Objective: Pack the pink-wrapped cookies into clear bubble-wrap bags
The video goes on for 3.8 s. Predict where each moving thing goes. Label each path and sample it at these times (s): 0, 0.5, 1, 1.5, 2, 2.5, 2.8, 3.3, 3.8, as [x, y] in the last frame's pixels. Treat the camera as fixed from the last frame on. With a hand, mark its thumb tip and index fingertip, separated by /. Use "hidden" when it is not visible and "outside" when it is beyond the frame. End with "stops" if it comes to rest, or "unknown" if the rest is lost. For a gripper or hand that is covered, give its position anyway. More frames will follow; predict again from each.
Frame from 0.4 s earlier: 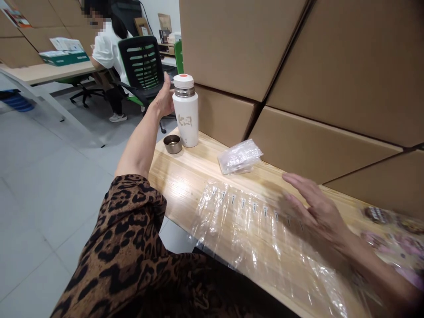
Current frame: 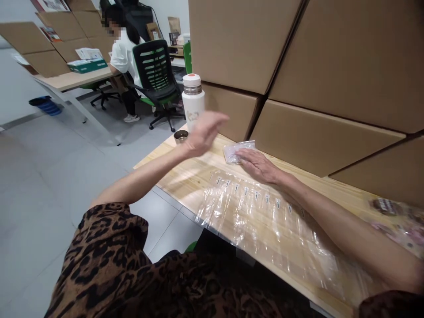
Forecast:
small bubble-wrap packet: [238, 152] [245, 164] [246, 162] [249, 154] stops
pink-wrapped cookie: [373, 260] [373, 260] [373, 260] [373, 260] [373, 260] [375, 272] [373, 282] [369, 274] outside
left hand: [218, 123]/[224, 118] [246, 159]/[249, 158] [246, 161]/[250, 154] [251, 154]/[253, 147] [259, 172]/[263, 157] [225, 190]/[227, 172] [215, 192]/[213, 174] [217, 193]/[212, 175] [221, 199]/[209, 193]
right hand: [240, 161]/[233, 156] [250, 155]/[243, 152] [251, 156]/[245, 148] outside/[419, 203] [365, 261]/[345, 230] [382, 275]/[352, 242] [376, 314]/[348, 250] [376, 303]/[344, 250] outside/[420, 252]

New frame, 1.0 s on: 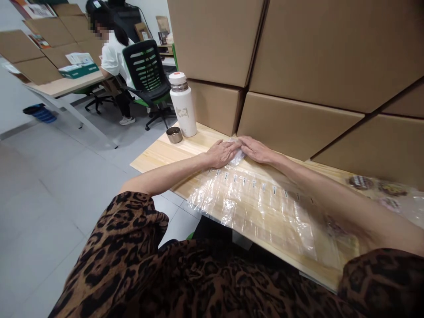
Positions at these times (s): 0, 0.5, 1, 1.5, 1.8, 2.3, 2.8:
small bubble-wrap packet: [235, 153] [238, 145] stops
pink-wrapped cookie: [337, 227] [337, 227] [337, 227] [344, 236] [343, 246] [342, 240] outside
left hand: [235, 151]/[239, 145] [238, 144]/[241, 138] [245, 159]/[249, 146] [214, 178]/[216, 162] [205, 181]/[204, 165] [208, 182]/[203, 167] [212, 187]/[202, 183]
right hand: [239, 146]/[234, 139] [384, 199]/[376, 173] [336, 228]/[321, 205] [348, 237]/[327, 214] [345, 271]/[325, 222] [347, 263]/[322, 223] [387, 248]/[378, 215]

